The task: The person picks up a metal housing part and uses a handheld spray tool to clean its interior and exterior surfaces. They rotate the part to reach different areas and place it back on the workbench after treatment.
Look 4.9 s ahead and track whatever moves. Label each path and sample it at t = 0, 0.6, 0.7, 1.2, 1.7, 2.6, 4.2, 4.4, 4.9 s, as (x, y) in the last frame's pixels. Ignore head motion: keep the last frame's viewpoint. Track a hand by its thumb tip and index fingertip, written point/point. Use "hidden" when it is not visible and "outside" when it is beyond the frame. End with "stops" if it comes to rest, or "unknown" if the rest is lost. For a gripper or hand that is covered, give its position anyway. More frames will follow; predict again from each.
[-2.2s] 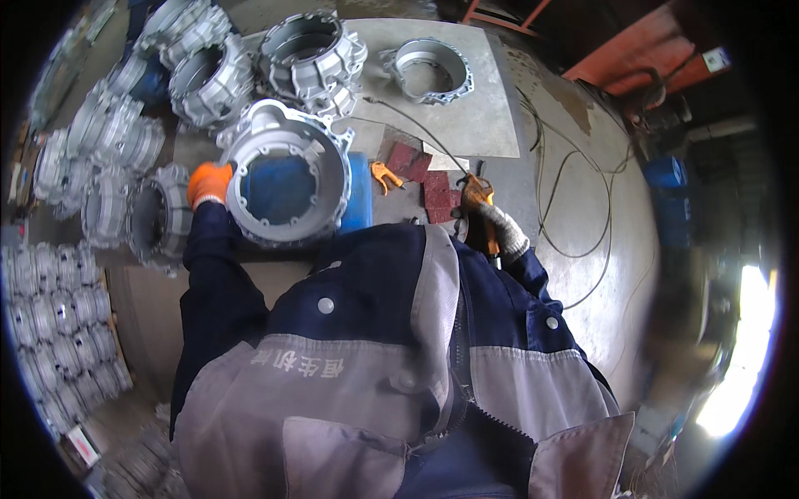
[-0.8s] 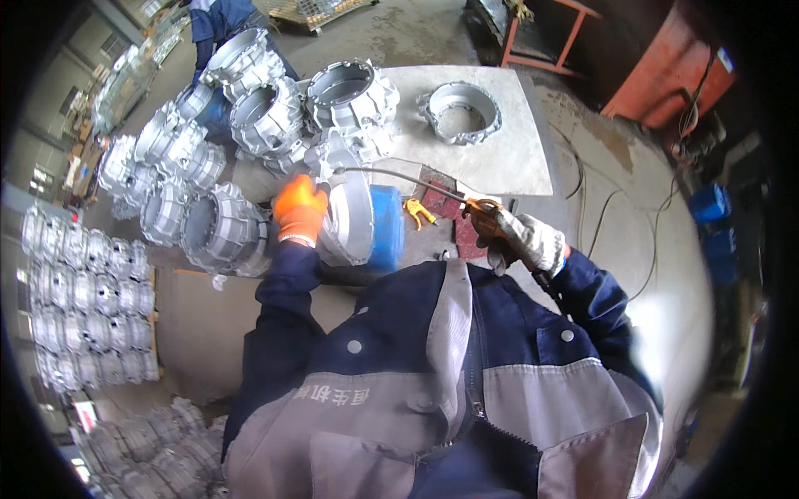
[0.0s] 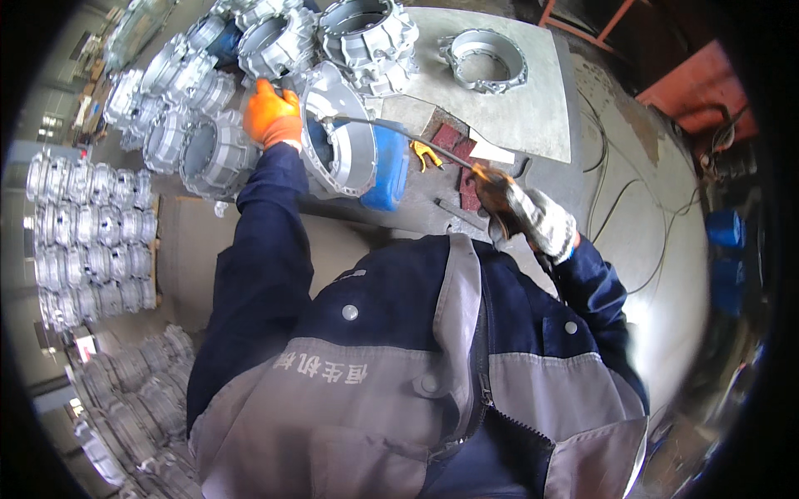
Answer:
orange air spray gun with long nozzle: (489, 182) (473, 210) (466, 209) (465, 209) (462, 215) (465, 214) (449, 166) (451, 165) (446, 147)
left hand: (287, 88)/(270, 92) (305, 93)/(289, 86) (305, 93)/(290, 86) (306, 92)/(288, 83) (304, 91)/(285, 81) (305, 90)/(283, 79) (306, 101)/(289, 84) (303, 101)/(294, 87) (299, 100)/(294, 90)
right hand: (503, 186)/(482, 207) (487, 214)/(475, 217) (480, 216)/(471, 219) (474, 217)/(468, 235) (478, 215)/(473, 234) (475, 216)/(476, 240) (446, 167)/(446, 195) (444, 163)/(446, 186) (443, 146)/(437, 164)

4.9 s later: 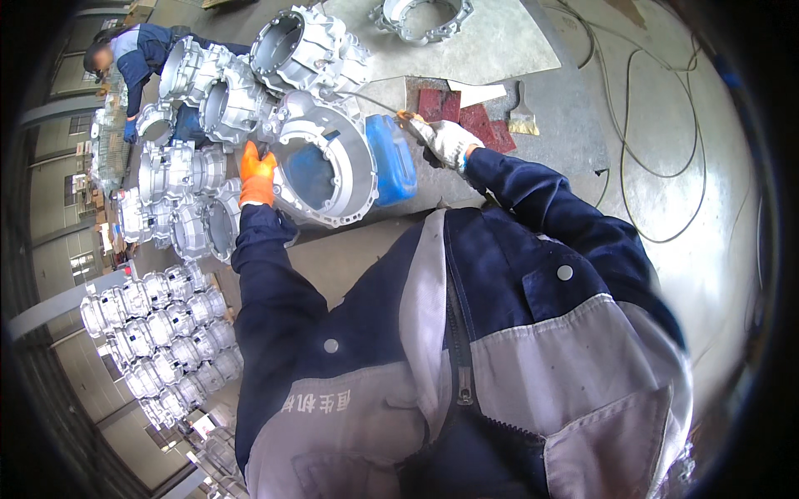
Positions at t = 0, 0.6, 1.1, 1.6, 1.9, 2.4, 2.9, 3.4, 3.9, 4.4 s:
orange air spray gun with long nozzle: (416, 124) (430, 131) (429, 131) (416, 113) (454, 148) (407, 123) (449, 117) (471, 134) (460, 145) (462, 138)
left hand: (271, 149)/(262, 142) (270, 149)/(255, 137) (272, 147)/(256, 137) (273, 146)/(260, 138) (275, 144)/(259, 136) (266, 146)/(259, 139) (282, 147)/(271, 131) stops
right hand: (410, 125)/(417, 142) (431, 126)/(437, 150) (434, 122)/(436, 150) (419, 109)/(427, 139) (455, 141)/(467, 172) (422, 125)/(434, 160) (455, 110)/(444, 136) (480, 123)/(466, 134) (469, 132)/(457, 147) (473, 129)/(456, 141)

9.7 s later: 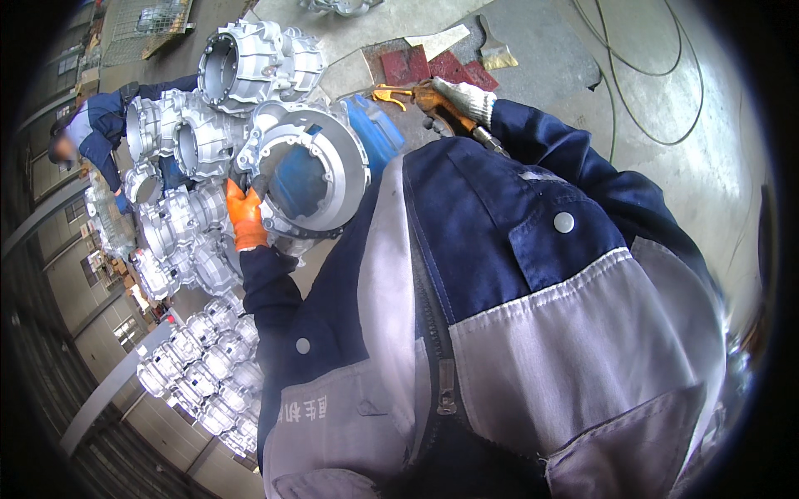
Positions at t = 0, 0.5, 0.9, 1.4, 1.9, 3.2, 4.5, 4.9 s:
orange air spray gun with long nozzle: (427, 97) (427, 98) (426, 104) (443, 122) (440, 122) (448, 136) (458, 142) (459, 141)
left hand: (262, 180)/(246, 161) (263, 180)/(245, 160) (261, 182)/(244, 165) (256, 179)/(243, 167) (255, 178)/(242, 166) (247, 186)/(239, 181) stops
right hand: (431, 80)/(430, 102) (430, 83)/(427, 103) (432, 93)/(426, 113) (441, 110)/(437, 127) (438, 108)/(435, 126) (455, 112)/(460, 150) (468, 149)/(451, 142) (469, 142)/(457, 140)

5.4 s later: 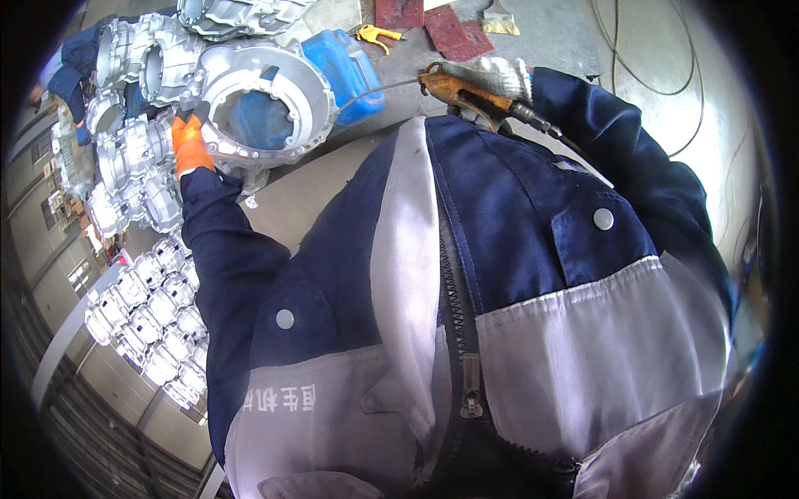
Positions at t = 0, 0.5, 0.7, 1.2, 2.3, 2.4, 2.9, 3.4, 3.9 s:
orange air spray gun with long nozzle: (439, 85) (430, 85) (444, 92) (442, 95) (438, 96) (439, 97) (435, 99) stops
right hand: (453, 98)/(433, 77) (453, 80)/(432, 87) (461, 93)/(449, 94) (455, 99)/(439, 98) (450, 98)/(437, 98) (451, 102)/(439, 98) (448, 96)/(433, 95) (450, 102)/(435, 92) (448, 104)/(434, 94)

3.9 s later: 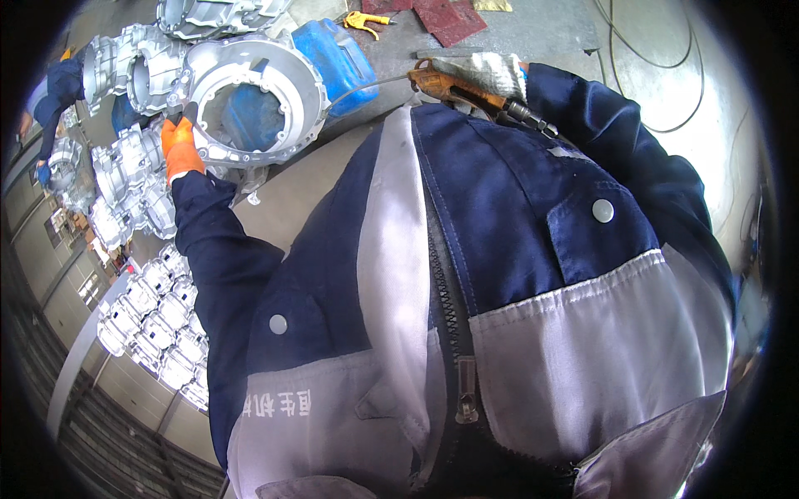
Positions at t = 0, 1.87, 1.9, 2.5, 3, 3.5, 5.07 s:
silver ring-shaped metal housing: (256, 102) (256, 102) (255, 102) (254, 100) (260, 98) (247, 115) (141, 250)
orange air spray gun with long nozzle: (428, 81) (400, 17) (400, 17) outside outside (468, 33) (337, 37)
left hand: (191, 108)/(186, 109) (196, 108)/(187, 102) (196, 108)/(187, 101) (200, 140)/(194, 137) (202, 134)/(200, 134) (201, 152)/(193, 163) (130, 247)/(133, 245)
right hand: (448, 87)/(432, 77) outside/(402, 29) outside/(401, 29) outside/(413, 3) outside (478, 9)/(461, 36) (319, 22)/(333, 39)

